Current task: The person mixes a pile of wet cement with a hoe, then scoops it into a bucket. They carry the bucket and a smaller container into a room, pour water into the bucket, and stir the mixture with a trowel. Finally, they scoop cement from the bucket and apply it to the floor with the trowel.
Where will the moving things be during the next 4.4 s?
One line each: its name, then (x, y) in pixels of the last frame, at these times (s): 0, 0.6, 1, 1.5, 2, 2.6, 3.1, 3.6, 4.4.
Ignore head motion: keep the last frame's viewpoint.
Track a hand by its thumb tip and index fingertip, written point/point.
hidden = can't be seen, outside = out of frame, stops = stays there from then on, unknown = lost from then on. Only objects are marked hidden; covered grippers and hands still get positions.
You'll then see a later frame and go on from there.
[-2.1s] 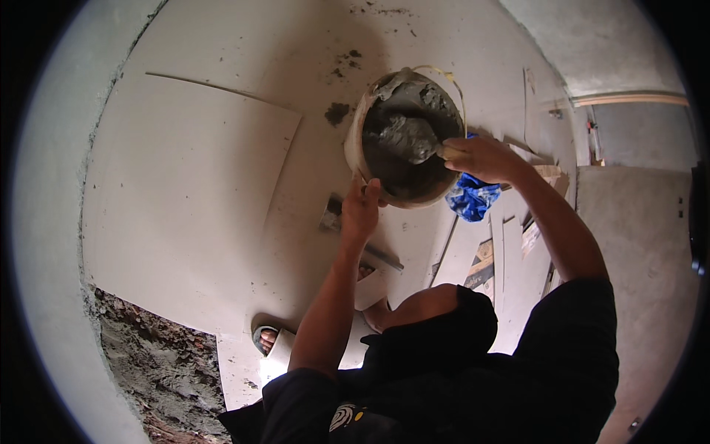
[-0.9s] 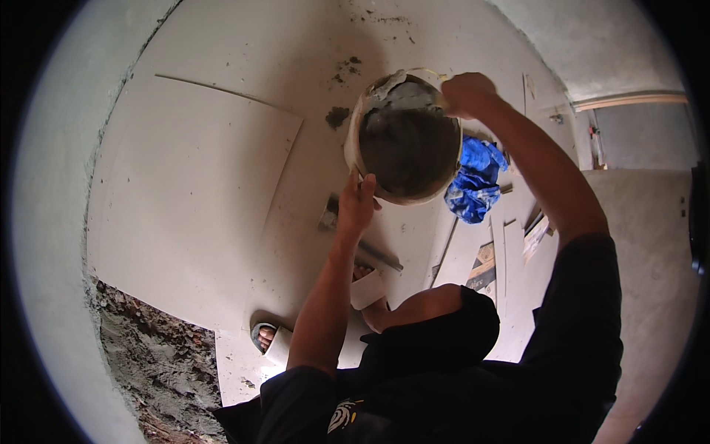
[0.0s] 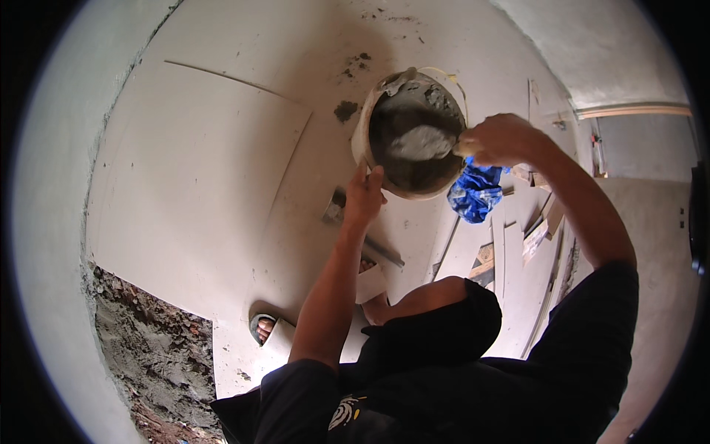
steel trowel with wooden handle: (437, 143) (425, 150) (413, 166) (429, 141) (440, 129) (431, 146) (413, 166) (419, 123) (432, 114)
right hand: (483, 157)/(473, 149) (450, 174)/(450, 169) (434, 188)/(438, 187) (456, 156)/(462, 161) (462, 144)/(473, 143) (454, 170)/(458, 166) (426, 184)/(434, 189) (449, 156)/(445, 141) (469, 134)/(462, 128)

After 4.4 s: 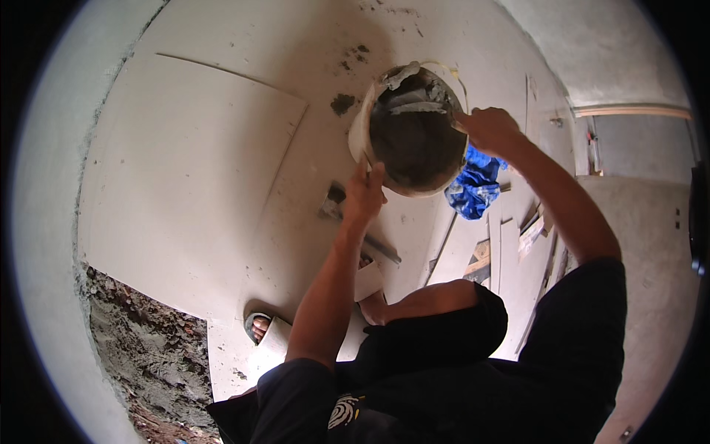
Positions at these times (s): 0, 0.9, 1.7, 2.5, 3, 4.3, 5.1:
steel trowel with wooden handle: (433, 109) (414, 157) (428, 161) (420, 161) (423, 102) (416, 112) (442, 152)
right hand: (470, 131)/(462, 123) (437, 174)/(432, 171) (468, 179)/(458, 170) (453, 184)/(441, 171) (455, 121)/(451, 114) (446, 145)/(442, 131) (492, 166)/(476, 157)

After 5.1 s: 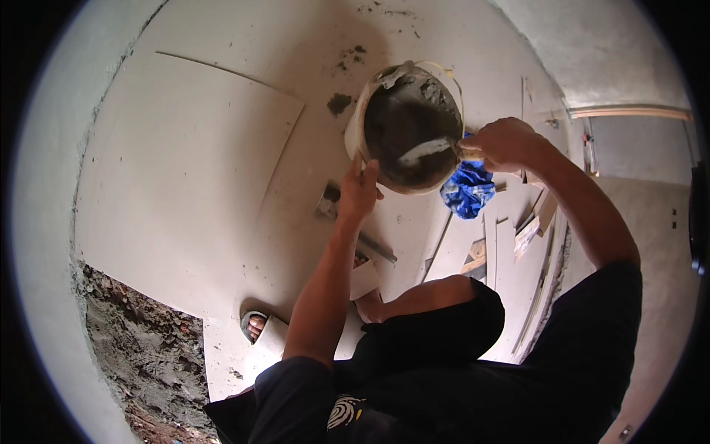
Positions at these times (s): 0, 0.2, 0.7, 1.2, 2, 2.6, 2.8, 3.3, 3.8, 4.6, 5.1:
steel trowel with wooden handle: (437, 147) (422, 103) (440, 86) (427, 134) (407, 112) (439, 150) (423, 101) (431, 144) (437, 193) (439, 172) (457, 155)
left hand: (375, 161)/(364, 150) (375, 158)/(367, 149) (380, 160)/(369, 152) (381, 156)/(372, 152) (375, 155)/(368, 149) (374, 154)/(365, 146) (374, 153)/(366, 144) (373, 155)/(364, 146) (374, 152)/(368, 149) (373, 153)/(366, 147) (385, 151)/(367, 147)
right hand: (487, 160)/(471, 151) (481, 121)/(458, 107) (484, 110)/(470, 93) (457, 167)/(456, 163) (440, 144)/(429, 126) (487, 169)/(465, 150) (464, 135)/(448, 113) (462, 186)/(457, 158) (456, 244)/(461, 220) (482, 206)/(475, 185) (499, 181)/(504, 188)

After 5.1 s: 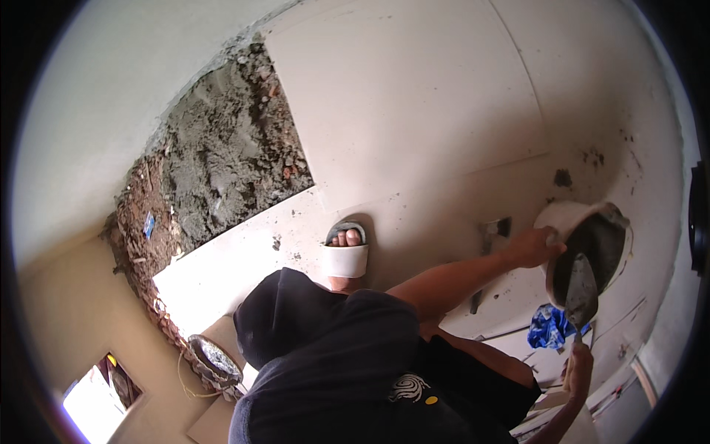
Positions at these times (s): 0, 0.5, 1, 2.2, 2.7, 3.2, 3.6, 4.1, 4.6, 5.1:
cream plastic bucket with thin cement slurry: (585, 250) (578, 254) (567, 255) (210, 292) (150, 267) (164, 263) (166, 262) (158, 272) (156, 324) (195, 371)
steel trowel with wooden handle: (581, 302) (614, 309) (645, 247) (114, 324) (85, 264) (107, 250) (108, 244) (109, 284) (131, 349) (165, 387)
left hand: (562, 249)/(551, 231) (546, 225)/(538, 219) (409, 118)/(405, 113) (177, 352)/(200, 344) (132, 317)/(149, 307) (134, 299)/(150, 293) (131, 289)/(147, 281) (145, 315)/(158, 305) (169, 385)/(181, 383) (236, 422)/(251, 425)
right hand: (582, 348)/(576, 354) (569, 347)/(579, 345) (630, 275)/(631, 271) (134, 401)/(134, 390) (91, 281)/(94, 271) (112, 262)/(116, 253) (112, 255)/(116, 247) (109, 297)/(112, 289) (134, 358)/(135, 351) (172, 393)/(174, 386)

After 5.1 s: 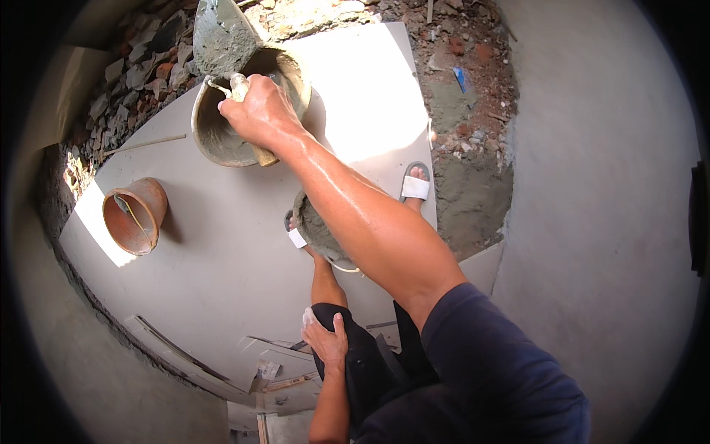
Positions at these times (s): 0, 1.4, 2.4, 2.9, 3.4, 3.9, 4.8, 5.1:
steel trowel with wooden handle: (227, 50) (441, 323) (445, 297) (456, 248) (459, 250) (453, 257) (467, 248) (467, 243)
pale plastic bucket with thick mortar: (321, 230) (335, 207) (437, 233) (384, 211) (457, 235) (461, 239) (458, 237) (455, 227)
left hand: (339, 317)/(307, 311) (356, 255)/(337, 262) (453, 260)/(444, 278) (404, 222)/(395, 215) (477, 252)/(469, 254) (482, 258)/(478, 252) (481, 252)/(475, 249) (484, 240)/(477, 240)
right hand: (234, 105)/(247, 98) (434, 342)/(436, 343) (443, 318)/(445, 317) (454, 271)/(458, 268) (466, 263)/(464, 263) (461, 267)/(457, 271) (467, 267)/(466, 271) (464, 258)/(469, 261)

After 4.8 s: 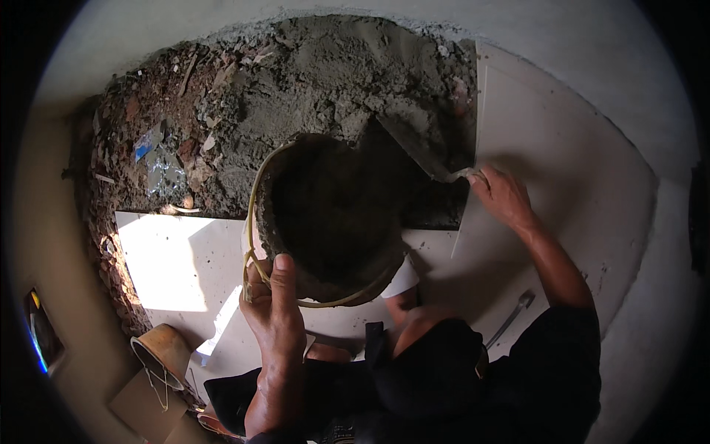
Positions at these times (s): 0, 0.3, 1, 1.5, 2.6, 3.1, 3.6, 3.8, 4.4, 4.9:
steel trowel with wooden handle: (427, 160) (435, 141) (439, 117) (345, 202) (465, 197) (387, 179) (445, 62) (444, 75) (476, 75) (427, 53)
pale plastic bucket with thick mortar: (327, 220) (302, 216) (288, 219) (303, 218) (261, 226) (265, 250) (261, 260) (261, 266) stops
left hand: (279, 254)/(287, 253) (224, 254)/(241, 258) (226, 254)/(239, 252) (289, 242)/(301, 252) (172, 258)/(181, 246) (183, 284)/(196, 276) stops
right hand: (470, 182)/(487, 182) (466, 161)/(481, 152) (472, 156)/(484, 136) (362, 196)/(386, 182) (493, 222)/(500, 207) (429, 221)/(433, 198) (445, 89)/(460, 85) (452, 96)/(460, 100) (493, 92)/(487, 104) (432, 66)/(432, 81)

